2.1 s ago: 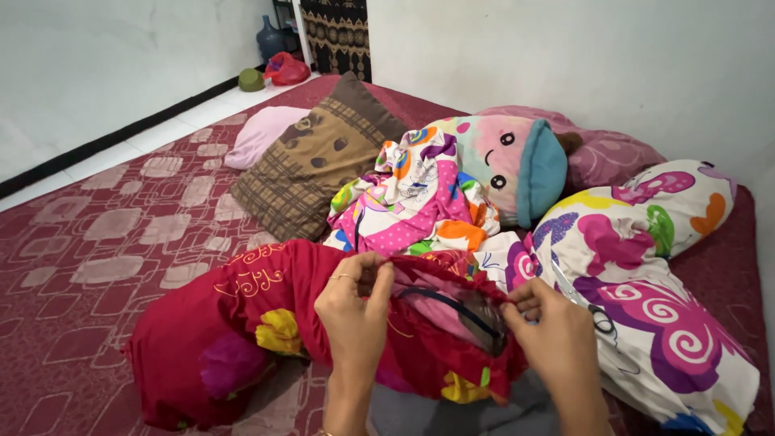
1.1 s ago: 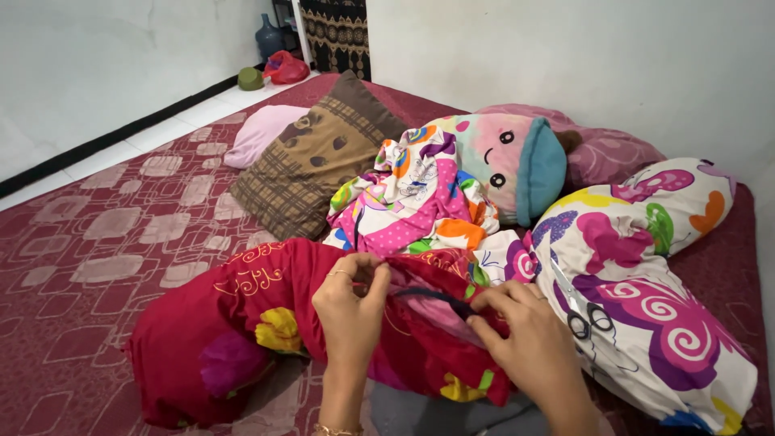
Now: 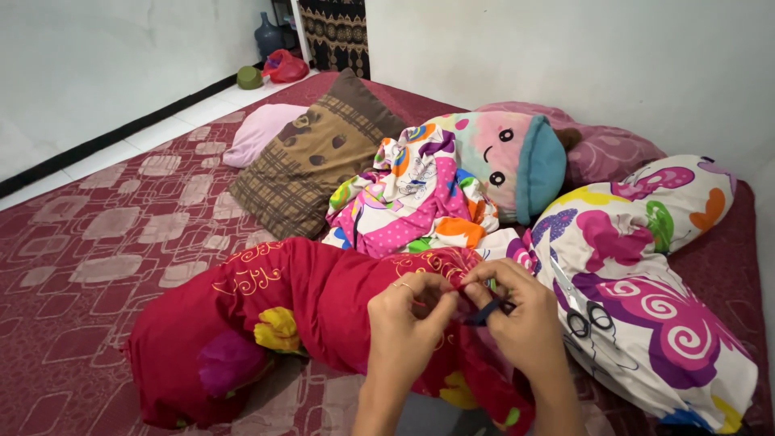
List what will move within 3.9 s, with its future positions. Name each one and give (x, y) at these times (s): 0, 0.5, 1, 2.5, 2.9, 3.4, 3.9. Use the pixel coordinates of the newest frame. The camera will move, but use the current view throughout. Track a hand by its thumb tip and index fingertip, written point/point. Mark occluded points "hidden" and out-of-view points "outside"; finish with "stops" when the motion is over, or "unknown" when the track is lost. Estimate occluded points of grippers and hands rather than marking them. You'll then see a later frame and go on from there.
dark drawstring: (484, 312) (501, 322) (514, 302) (522, 334) (516, 339) (513, 332) (508, 329)
left hand: (450, 296)/(450, 296) (469, 316)/(464, 316) (469, 304)/(463, 301) (479, 324)/(464, 325) (478, 341)/(473, 331) (472, 324)/(470, 321) (474, 314)/(473, 302)
right hand: (470, 285)/(467, 287) (467, 310)/(459, 304) (482, 276)/(483, 278) (478, 316)/(480, 319) (470, 327)/(468, 328) (477, 313)/(478, 319) (479, 307)/(481, 314)

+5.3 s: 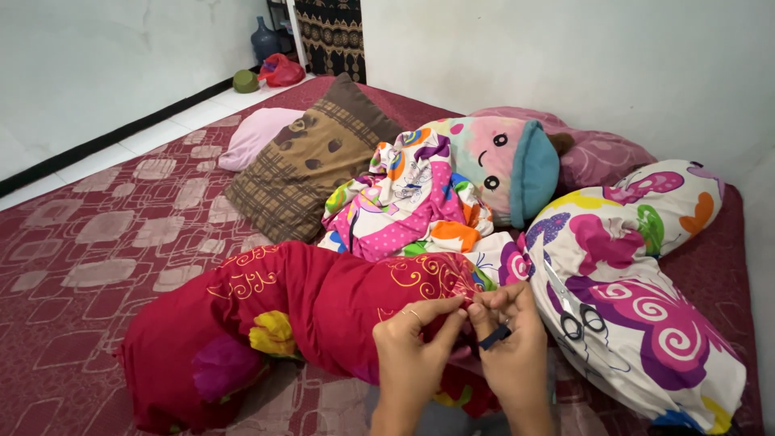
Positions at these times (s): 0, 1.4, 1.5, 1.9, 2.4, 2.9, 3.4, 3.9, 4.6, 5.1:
red floral bolster pillow: (312, 312) (312, 315) (314, 314) (312, 314) (310, 325) (273, 376) (268, 361) (301, 379) (241, 427) (251, 385)
dark drawstring: (494, 338) (494, 350) (497, 345) (501, 341) (519, 319) (509, 177) (641, 63) (619, 147) (531, 120) (433, 171)
left hand: (462, 312)/(461, 300) (457, 306)/(452, 304) (460, 305)/(456, 305) (442, 287)/(442, 290) (482, 265)/(481, 261) (486, 256)/(490, 232) (516, 267)/(513, 224) (590, 80)/(596, 117) outside outside
right hand: (476, 304)/(494, 309) (461, 318)/(462, 296) (468, 315)/(470, 304) (484, 320)/(483, 305) (486, 274)/(489, 286) (510, 97)/(499, 139) outside outside/(596, 13) (595, 34)/outside (487, 254)/(454, 239)

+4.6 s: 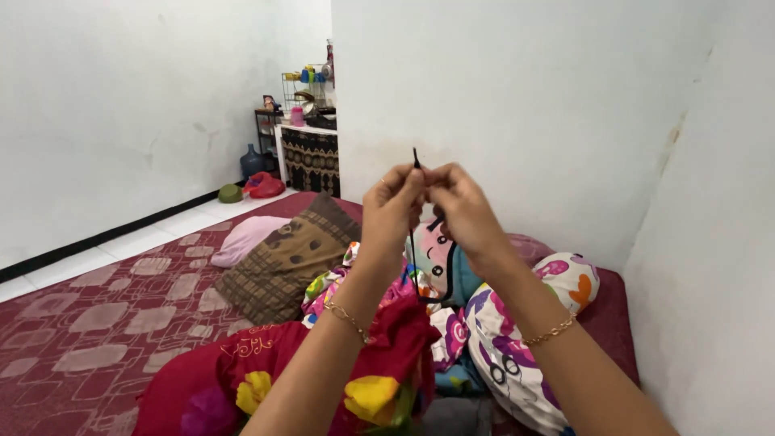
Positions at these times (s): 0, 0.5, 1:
dark drawstring: (413, 230) (378, 253) (376, 256)
left hand: (418, 171)/(429, 173) (357, 179)/(365, 181) (360, 188)/(368, 188)
right hand: (432, 201)/(423, 184) (414, 303)/(397, 297) (400, 315)/(392, 304)

